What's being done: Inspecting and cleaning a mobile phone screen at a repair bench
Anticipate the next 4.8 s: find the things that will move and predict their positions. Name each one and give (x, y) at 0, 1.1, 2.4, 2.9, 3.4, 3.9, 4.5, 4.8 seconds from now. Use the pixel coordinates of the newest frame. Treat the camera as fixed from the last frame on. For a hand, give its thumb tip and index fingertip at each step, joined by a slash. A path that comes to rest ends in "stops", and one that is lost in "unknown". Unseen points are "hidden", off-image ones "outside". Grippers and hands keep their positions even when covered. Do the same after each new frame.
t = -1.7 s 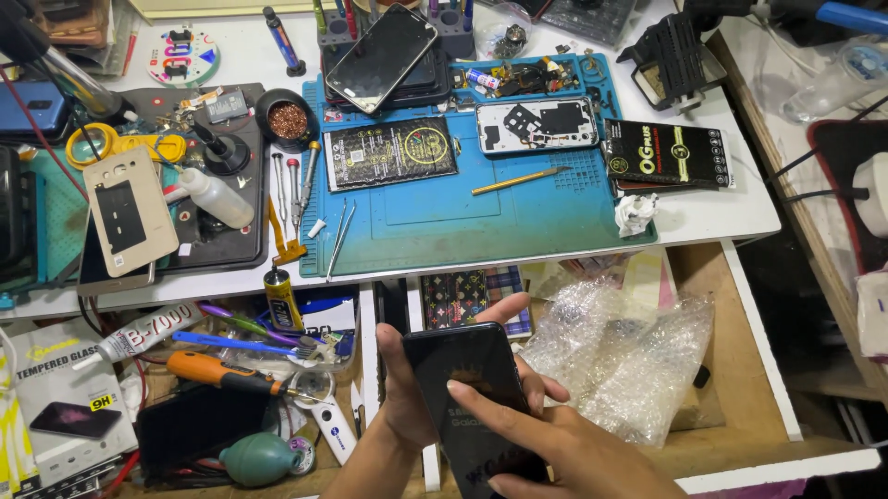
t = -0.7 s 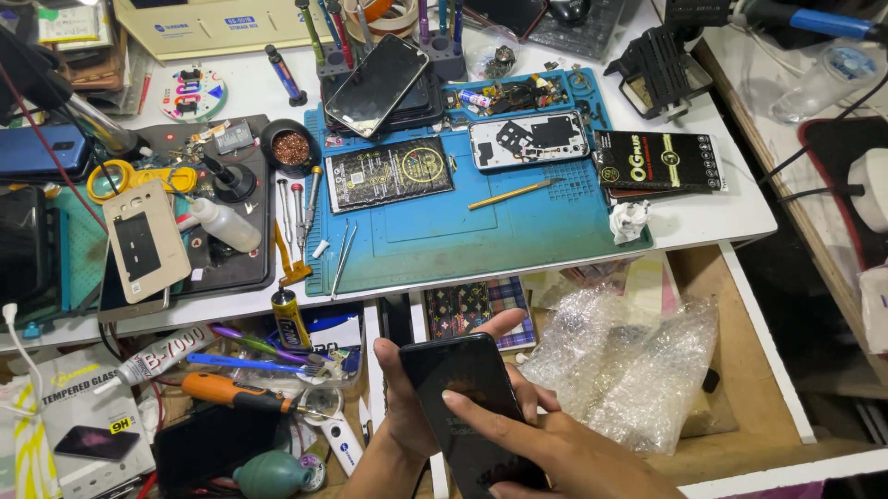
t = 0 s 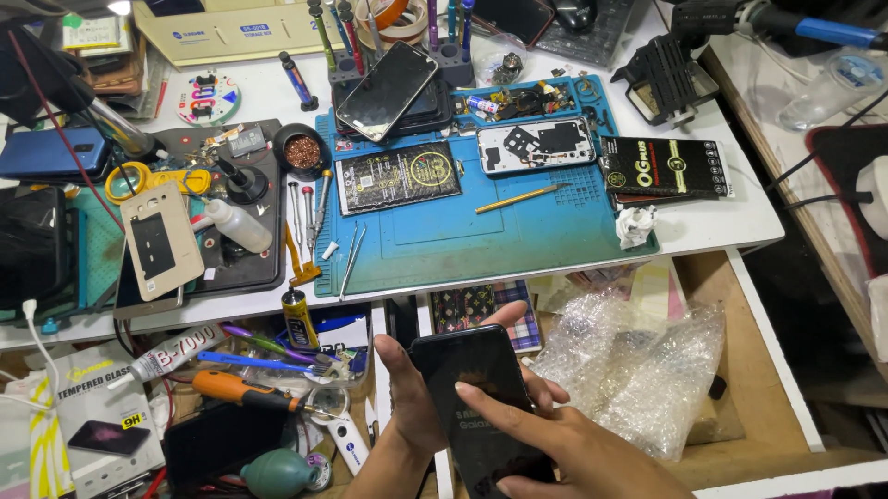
black Samsung smartphone: (483, 409) (513, 315) (532, 276) (499, 300) (453, 311) (464, 312) (476, 301) (474, 302)
left hand: (379, 347)/(526, 302) (402, 368)/(412, 374) (392, 357)/(399, 405) (407, 363)/(412, 401) (406, 360)/(415, 395) (415, 364)/(419, 383) (423, 358)/(430, 383) (424, 358)/(436, 375)
right hand: (503, 485)/(463, 389) (490, 370)/(510, 277) (508, 320)/(556, 244) (474, 353)/(499, 282) (478, 366)/(445, 318) (523, 372)/(459, 310) (511, 367)/(469, 296) (500, 366)/(467, 298)

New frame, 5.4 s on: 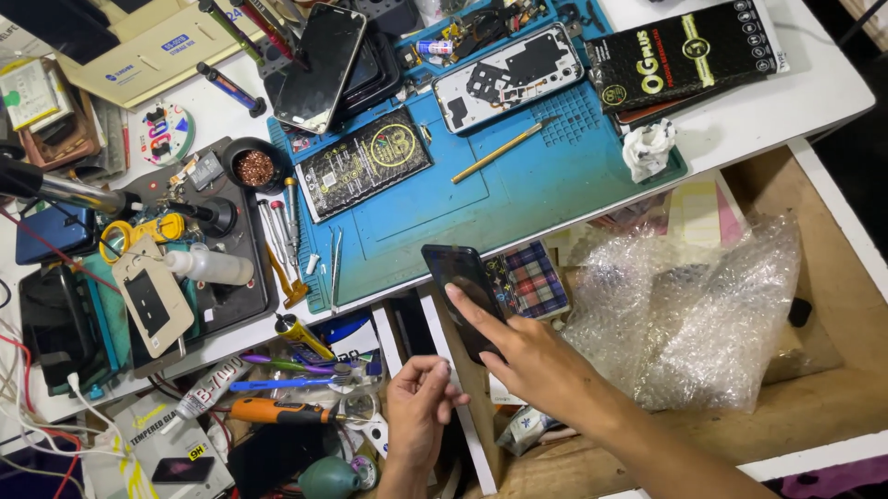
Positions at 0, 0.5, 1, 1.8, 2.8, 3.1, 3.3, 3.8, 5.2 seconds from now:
black Samsung smartphone: (466, 299) (477, 306) (488, 295) (525, 257) (534, 253) (535, 254) (533, 256) (522, 263) (792, 208)
left hand: (444, 365)/(449, 367) (437, 366)/(443, 361) (436, 373)/(439, 379) (439, 373)/(436, 409) (458, 379)/(449, 395) (455, 375)/(450, 389) (458, 377)/(451, 390) (457, 377)/(460, 381) (536, 333)/(541, 311)
right hand: (484, 362)/(454, 288) (472, 375)/(471, 274) (482, 369)/(496, 259) (503, 302)/(553, 210) (507, 293)/(567, 207) (505, 298)/(567, 206) (498, 310)/(560, 216) (490, 325)/(555, 214) (708, 219)/(880, 195)

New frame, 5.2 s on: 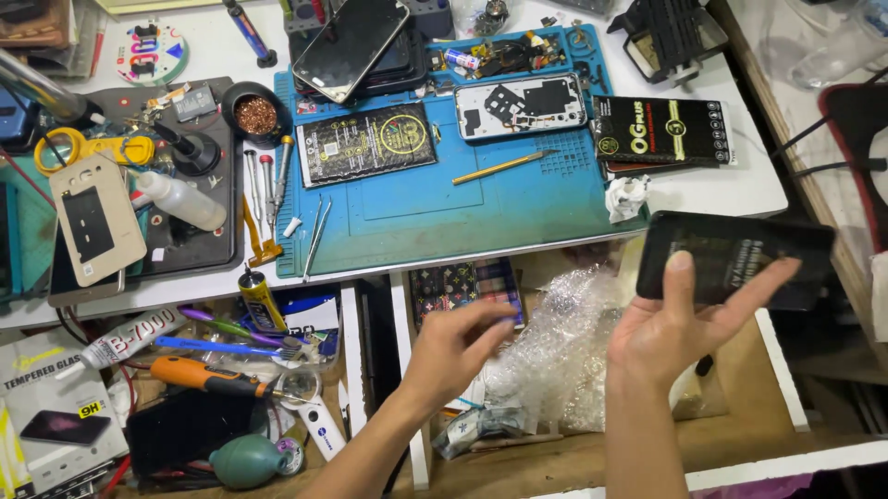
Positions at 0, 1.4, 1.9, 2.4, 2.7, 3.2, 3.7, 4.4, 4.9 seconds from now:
black Samsung smartphone: (735, 262) (463, 273) (542, 250) (644, 221) (619, 221) (557, 223) (529, 239) (545, 248) (546, 247)
white tissue sheet: hidden outside outside outside outside (355, 431) (375, 397) (395, 384) (399, 376)
left hand: (511, 331)/(518, 313) (556, 442)/(570, 383) (820, 236)/(783, 215) outside outside (377, 390)/(373, 397) (400, 368)/(406, 359) (409, 353)/(426, 335) (404, 359)/(408, 348)
right hand: (677, 256)/(792, 267) (427, 309)/(489, 237) unknown

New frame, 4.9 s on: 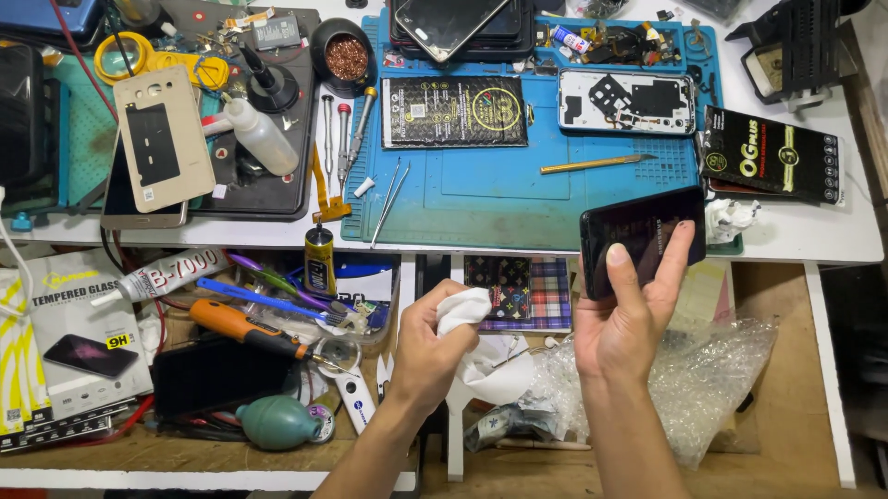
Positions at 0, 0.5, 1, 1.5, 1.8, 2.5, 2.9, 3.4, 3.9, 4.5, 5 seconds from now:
black Samsung smartphone: (642, 241) (648, 242) (661, 250) (668, 248) (676, 250) (700, 259) (710, 260) (714, 262) (714, 263) (704, 260) (700, 257)
white tissue sheet: (483, 347) (482, 345) (483, 328) (464, 198) (461, 212) (428, 242) stops
left hand: (473, 331)/(480, 320) (491, 311)/(499, 299) (479, 295)/(488, 285) (468, 226)/(469, 188) (491, 230)/(445, 164) (634, 367)/(596, 275) (636, 369)/(600, 277) (634, 367)/(616, 287) (632, 362)/(608, 276) (625, 339)/(601, 256) (624, 329)/(602, 248)
right hand: (612, 251)/(690, 225) (612, 254)/(698, 225) (619, 250)/(715, 242) (625, 247)/(723, 243) (635, 248)/(729, 244) (653, 256)/(753, 263) (659, 256)/(764, 263) (663, 255)/(771, 264) (651, 260)/(769, 264) (640, 263)/(760, 258) (637, 262)/(757, 253)

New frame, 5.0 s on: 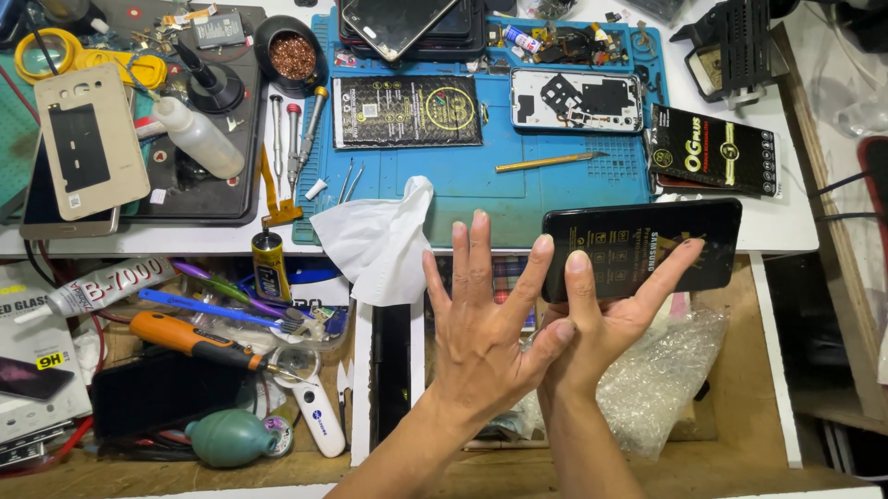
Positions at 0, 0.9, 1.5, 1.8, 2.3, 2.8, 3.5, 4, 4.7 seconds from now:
black Samsung smartphone: (641, 249) (618, 245) (638, 253) (656, 256) (683, 266) (690, 269) (697, 270) (695, 267) (678, 261)
left hand: (571, 324)/(547, 244) (459, 278)/(462, 184) (507, 351)/(546, 315) (538, 358)/(558, 304) (558, 367)/(568, 304) (559, 365)/(569, 306) (583, 381)/(567, 293) (593, 400)/(569, 291) (589, 349)/(557, 247)
right hand: (580, 256)/(694, 244) (573, 251)/(670, 236) (596, 250)/(687, 254) (607, 252)/(706, 261) (619, 255)/(735, 273) (619, 256)/(741, 277) (624, 255)/(748, 280) (620, 254)/(748, 272) (594, 257)/(728, 255)

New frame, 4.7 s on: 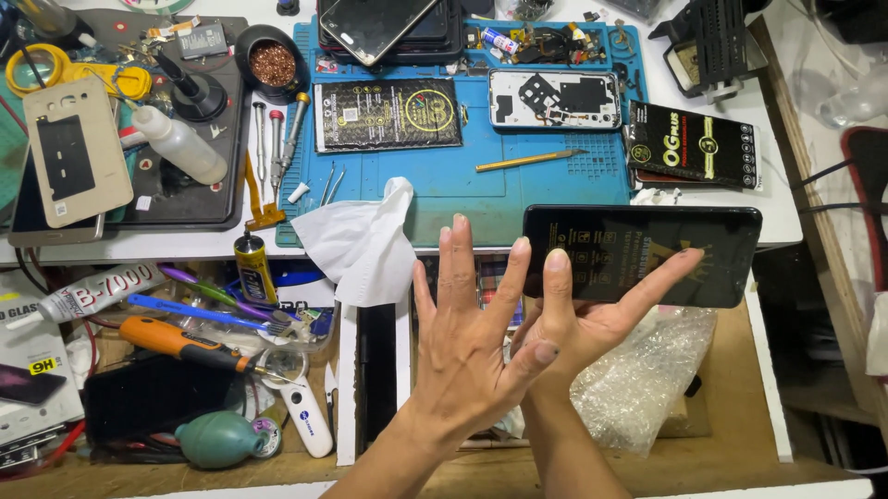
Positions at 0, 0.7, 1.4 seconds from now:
black Samsung smartphone: (641, 255) (583, 241) (571, 242)
left hand: (554, 344)/(525, 245) (398, 234)/(423, 134) (414, 294)/(405, 227)
right hand: (557, 253)/(691, 248) (539, 248)/(636, 224) (543, 244)/(617, 230)

